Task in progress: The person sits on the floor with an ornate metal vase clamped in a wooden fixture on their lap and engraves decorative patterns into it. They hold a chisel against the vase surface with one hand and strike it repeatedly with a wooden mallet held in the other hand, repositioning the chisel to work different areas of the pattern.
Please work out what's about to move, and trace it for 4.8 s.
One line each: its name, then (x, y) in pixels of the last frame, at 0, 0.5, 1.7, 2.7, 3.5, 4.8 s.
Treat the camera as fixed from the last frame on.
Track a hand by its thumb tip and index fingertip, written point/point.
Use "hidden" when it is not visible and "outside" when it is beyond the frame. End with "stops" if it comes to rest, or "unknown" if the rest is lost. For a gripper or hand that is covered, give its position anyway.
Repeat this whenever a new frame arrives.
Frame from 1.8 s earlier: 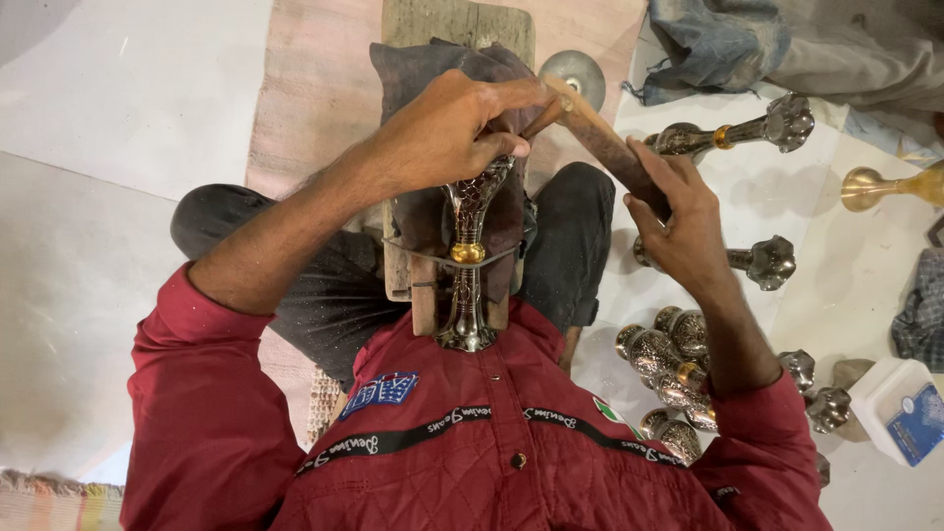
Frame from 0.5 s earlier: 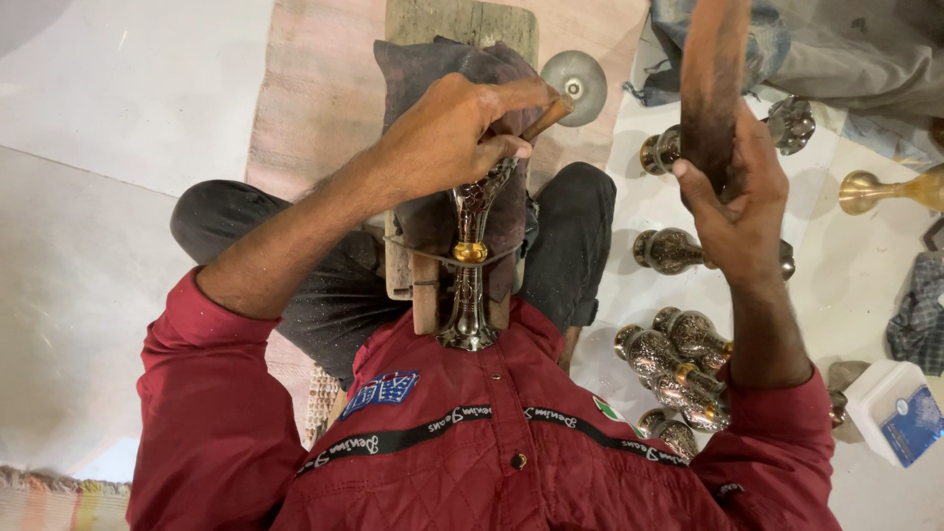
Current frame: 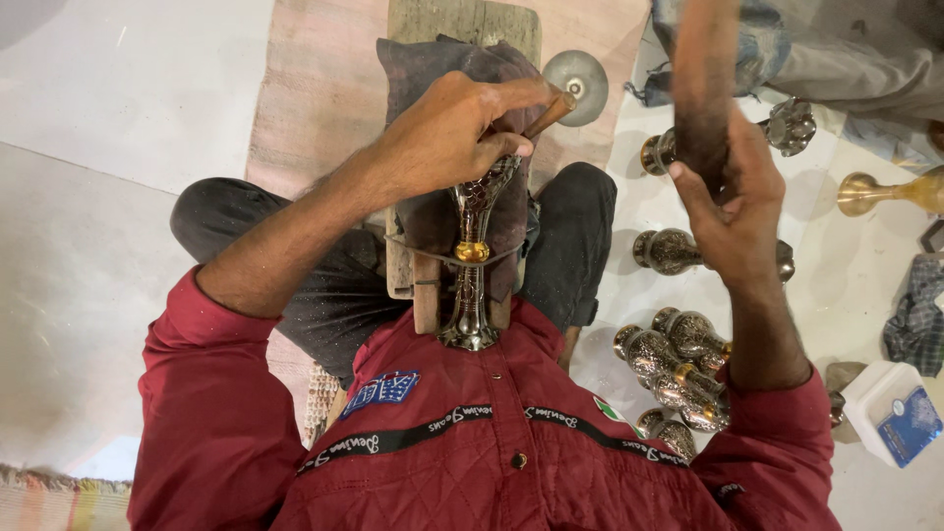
flat wooden mallet stick: (704, 86) (684, 131) (652, 115) (691, 102) (763, 68) (568, 53)
small chisel: (546, 117) (546, 115) (539, 117) (534, 115) (527, 112) (434, 137)
left hand: (527, 151)/(553, 97) (531, 148)/(564, 90) (521, 149)/(549, 81) (518, 148)/(547, 86) (513, 146)/(539, 87) (458, 160)/(472, 154)
right hand: (679, 169)/(720, 103) (682, 176)/(692, 114) (709, 165)/(701, 111) (710, 157)/(736, 86) (713, 147)/(776, 67) (515, 83)/(517, 75)

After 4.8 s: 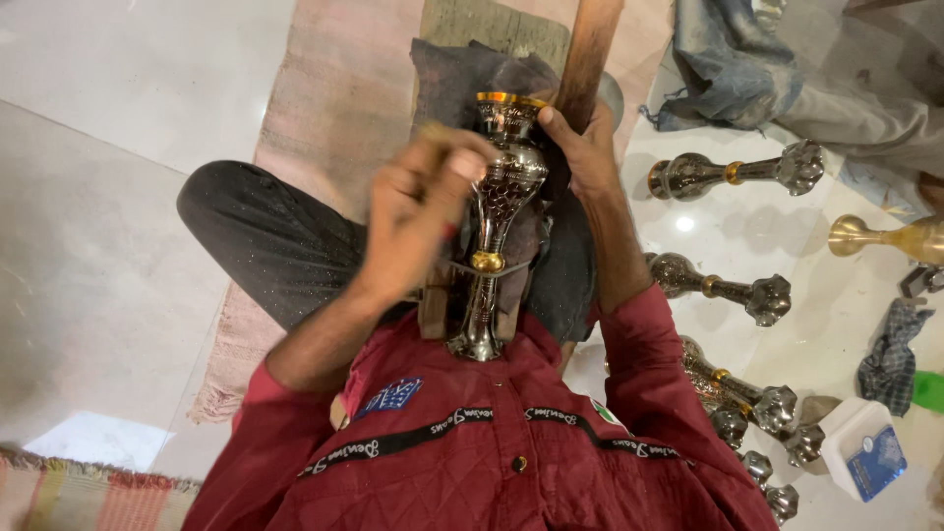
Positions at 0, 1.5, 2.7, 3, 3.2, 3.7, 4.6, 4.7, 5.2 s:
flat wooden mallet stick: (584, 71) (615, 156) (555, 203) (654, 164) (677, 163) (659, 172) (691, 160) (626, 176) (669, 180)
small chisel: (447, 140) (444, 163) (545, 144) (546, 145) (547, 147) (546, 151) (551, 148) stops
left hand: (469, 165)/(483, 160) (432, 173)/(428, 151) (521, 169)/(560, 123) (517, 168)/(552, 131) (520, 168)/(555, 130) (516, 170)/(546, 138) (526, 166)/(552, 138) stops
right hand: (530, 94)/(531, 87) (600, 161)/(598, 153) (580, 255)/(591, 203) (621, 231)/(655, 177) (634, 222)/(675, 166) (633, 230)/(671, 180) (643, 231)/(678, 181) (646, 233)/(677, 179) (653, 231)/(691, 177)

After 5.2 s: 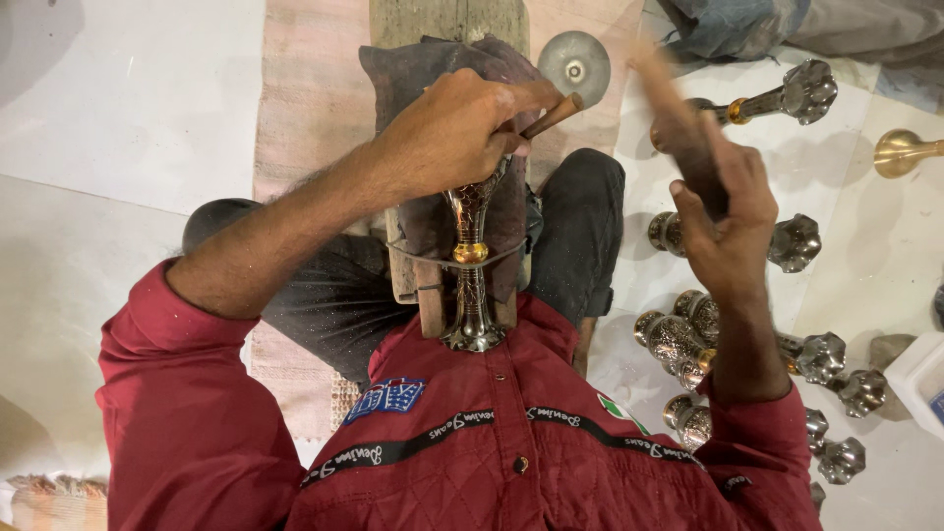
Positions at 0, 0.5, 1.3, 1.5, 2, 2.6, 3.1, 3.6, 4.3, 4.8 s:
flat wooden mallet stick: (680, 130) (704, 105) (658, 123) (661, 124) (672, 112) (724, 91) (662, 109) (670, 98) (664, 94) (702, 80)
left hand: (525, 142)/(551, 107) (533, 145)/(552, 108) (529, 149)/(551, 101) (526, 145)/(562, 98) (528, 145)/(566, 97) (525, 145)/(559, 82) (525, 146)/(553, 91) (523, 143)/(554, 86) (524, 145)/(549, 94) (523, 142)/(547, 80)
right hand: (672, 187)/(703, 122) (684, 182)/(715, 115) (700, 180)/(723, 111) (701, 181)/(718, 114) (716, 177)/(740, 106) (724, 169)/(735, 105) (729, 163)/(747, 99) (732, 160)/(736, 91) (729, 153)/(733, 82) (728, 145)/(748, 70)

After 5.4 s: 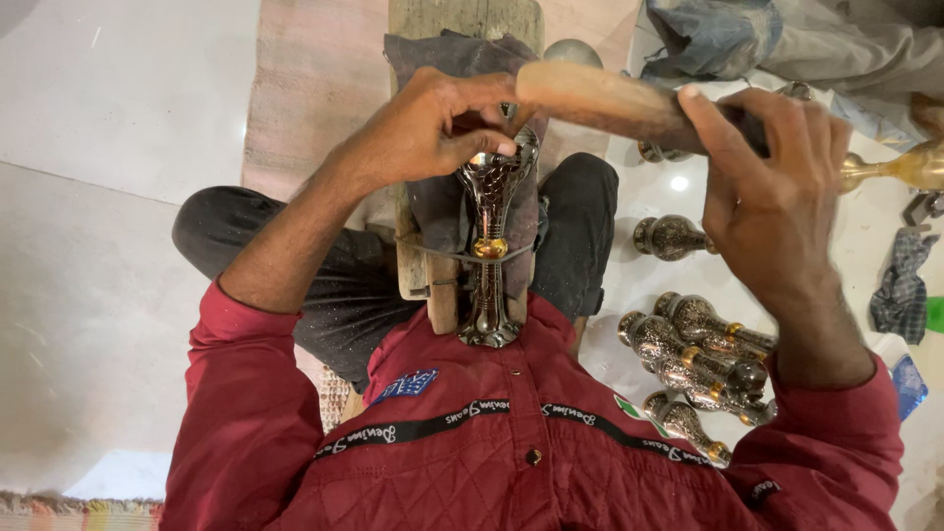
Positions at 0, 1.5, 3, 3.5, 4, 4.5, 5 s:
flat wooden mallet stick: (634, 109) (620, 91) (598, 61) (620, 51) (634, 44) (582, 52) (590, 86)
small chisel: (518, 119) (505, 119) (490, 114) (485, 115) (483, 115) (481, 117) (480, 127)
left hand: (510, 147)/(529, 95) (502, 142)/(512, 119) (487, 143)/(506, 108) (481, 144)/(483, 132) (478, 141)/(481, 132) (476, 146)/(481, 136) (481, 139)/(481, 131)
right hand: (713, 151)/(713, 94) (705, 138)/(688, 80) (690, 127)/(677, 42) (689, 133)/(670, 51) (697, 114)/(666, 44) (698, 120)/(647, 69) (689, 127)/(637, 65)

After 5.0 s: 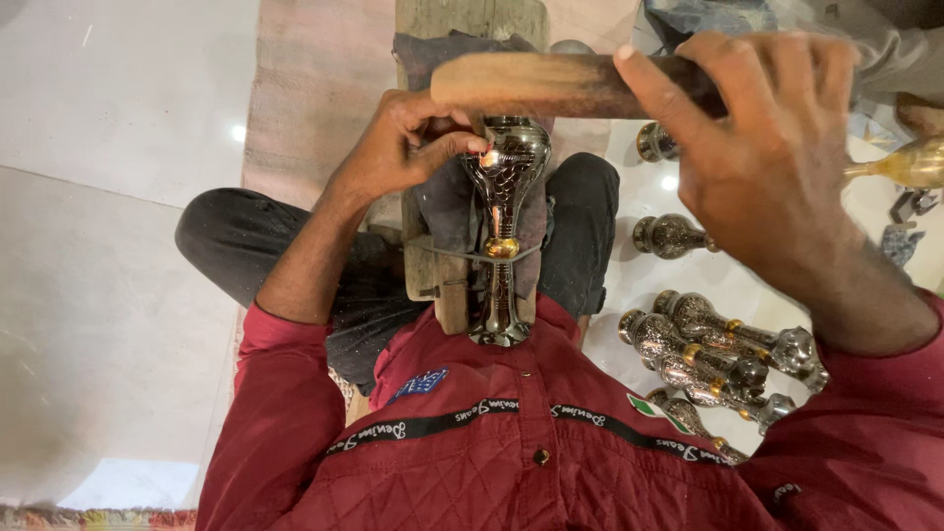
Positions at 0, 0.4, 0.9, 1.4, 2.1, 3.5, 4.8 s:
flat wooden mallet stick: (590, 86) (590, 81) (606, 78) (579, 102) (540, 201) (570, 182) (658, 113)
small chisel: (478, 127) (472, 113) (490, 119) (480, 131) (541, 106) (537, 113) (538, 104)
left hand: (479, 139)/(479, 131) (480, 135)/(478, 124) (484, 146)/(505, 102) (477, 150)/(479, 131) (513, 145)/(542, 106) (503, 147)/(533, 131) (511, 141)/(545, 115)
right hand: (687, 126)/(637, 65) (684, 137)/(660, 69) (678, 146)/(682, 73) (673, 151)/(657, 91) (546, 251)/(560, 202) (583, 228)/(587, 174) (628, 182)/(663, 122)

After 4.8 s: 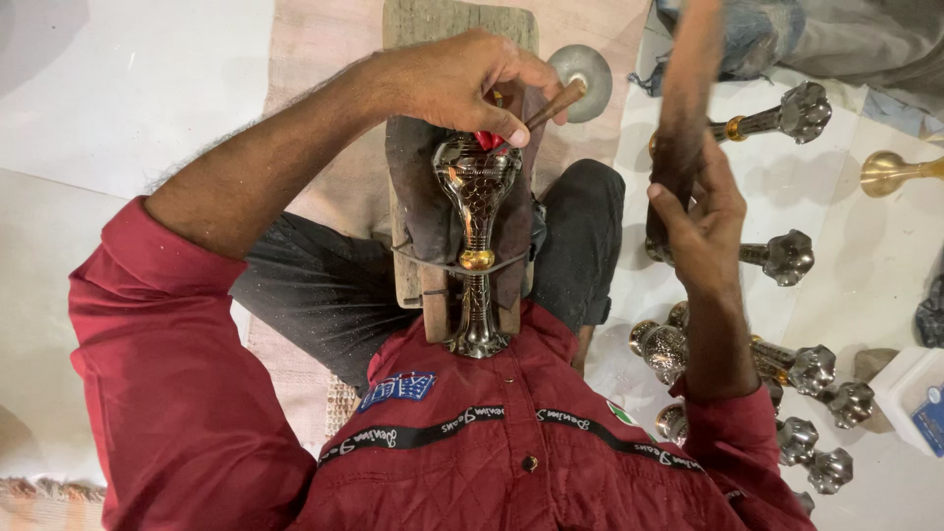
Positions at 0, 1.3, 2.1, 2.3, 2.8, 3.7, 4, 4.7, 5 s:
flat wooden mallet stick: (681, 115) (699, 132) (718, 92) (742, 85) (646, 124) (722, 80) (608, 155) (598, 150) (695, 73)
small chisel: (552, 109) (551, 103) (544, 100) (547, 102) (537, 101) (533, 102) (515, 59) (528, 90) (524, 86)
left hand: (524, 147)/(558, 120) (523, 144)/(556, 107) (519, 142)/(560, 96) (520, 145)/(561, 98) (516, 145)/(553, 98) (513, 139)/(544, 97) (514, 116)/(535, 66) (518, 130)/(516, 88) (513, 125)/(515, 91)
right hand: (649, 187)/(686, 124) (691, 174)/(716, 112) (688, 173)/(720, 103) (710, 157)/(746, 83) (697, 184)/(683, 116) (711, 146)/(715, 72) (647, 213)/(650, 151) (640, 196)/(627, 141) (681, 138)/(696, 60)

